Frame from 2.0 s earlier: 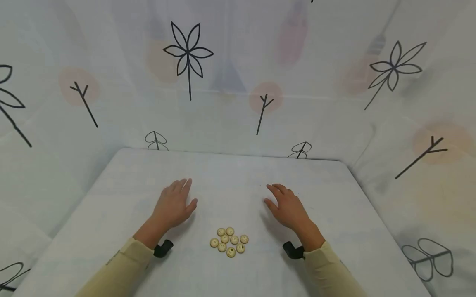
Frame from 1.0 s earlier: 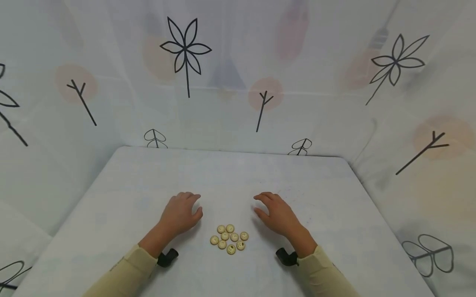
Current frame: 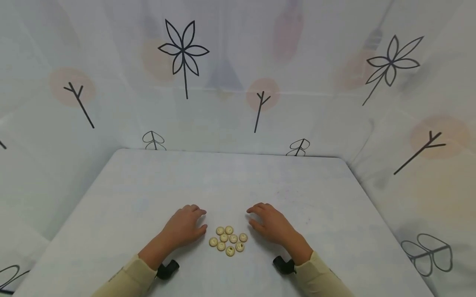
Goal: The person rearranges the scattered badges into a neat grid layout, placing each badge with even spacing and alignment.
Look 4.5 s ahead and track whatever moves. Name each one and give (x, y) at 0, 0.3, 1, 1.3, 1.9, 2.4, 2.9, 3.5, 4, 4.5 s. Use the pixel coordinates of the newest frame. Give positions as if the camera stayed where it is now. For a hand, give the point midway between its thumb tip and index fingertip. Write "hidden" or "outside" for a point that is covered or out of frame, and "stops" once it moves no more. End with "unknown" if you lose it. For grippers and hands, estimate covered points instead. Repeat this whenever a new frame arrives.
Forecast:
round cream badge: (213, 242) (213, 242) (213, 242) (213, 242) (214, 241) (213, 240) (211, 234) (206, 225) (201, 216) (194, 207)
left hand: (212, 222) (214, 226) (218, 238) (219, 240) (221, 243) (220, 243) (218, 237) (213, 228) (207, 219) (200, 210)
right hand: (255, 219) (254, 222) (251, 230) (251, 233) (248, 239) stops

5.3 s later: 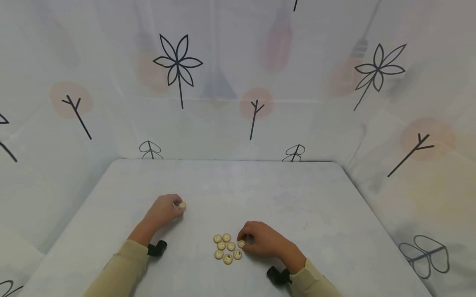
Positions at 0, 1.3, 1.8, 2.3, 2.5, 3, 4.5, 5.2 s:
round cream badge: (182, 205) (173, 196) (171, 193) (170, 192) (170, 192) (171, 192) hidden (171, 192)
left hand: (188, 209) (177, 199) (176, 195) (175, 194) (174, 194) (174, 192) (194, 202) (202, 212)

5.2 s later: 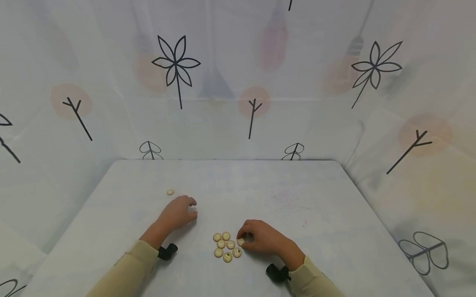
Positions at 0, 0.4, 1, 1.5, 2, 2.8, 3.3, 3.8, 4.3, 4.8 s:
round cream badge: (217, 237) (217, 237) (217, 237) (217, 237) (217, 237) (218, 237) (217, 237) (215, 234) (213, 229) (208, 223)
left hand: (201, 211) (205, 215) (211, 220) (218, 228) (223, 235) (225, 240) (225, 239) (223, 236) (221, 231) (216, 225)

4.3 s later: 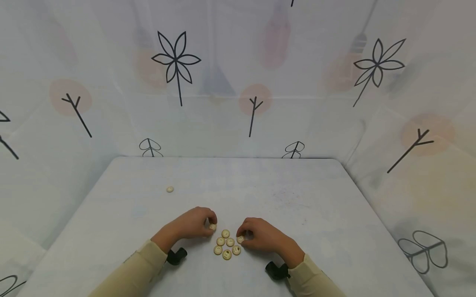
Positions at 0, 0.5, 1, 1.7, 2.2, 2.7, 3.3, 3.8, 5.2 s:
round cream badge: (213, 227) (208, 220) (204, 215) (196, 206) (193, 202) (189, 197) (185, 193) (183, 191) (180, 188)
left hand: (221, 229) (216, 223) (212, 216) (205, 208) (201, 203) (196, 198) (192, 194) (190, 192) (186, 188)

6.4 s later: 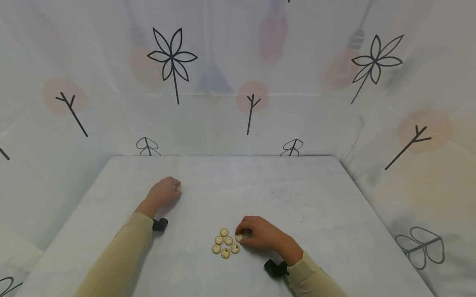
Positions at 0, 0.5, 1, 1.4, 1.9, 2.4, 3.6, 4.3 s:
left hand: (185, 189) (193, 191) (200, 195) (205, 199) (213, 207) (220, 215) (232, 231) (234, 233)

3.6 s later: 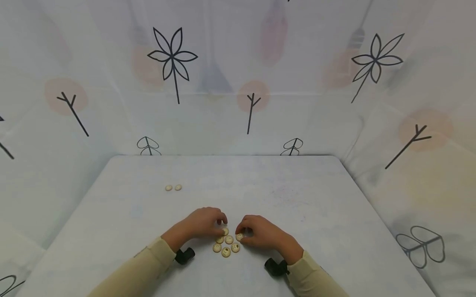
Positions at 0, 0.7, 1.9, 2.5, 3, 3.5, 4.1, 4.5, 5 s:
round cream badge: (225, 231) (226, 230) (226, 227) (223, 221) (218, 216) (215, 212) (208, 204) (203, 201) (199, 197)
left hand: (232, 230) (234, 232) (233, 230) (230, 224) (227, 219) (223, 214) (216, 206) (211, 203) (207, 199)

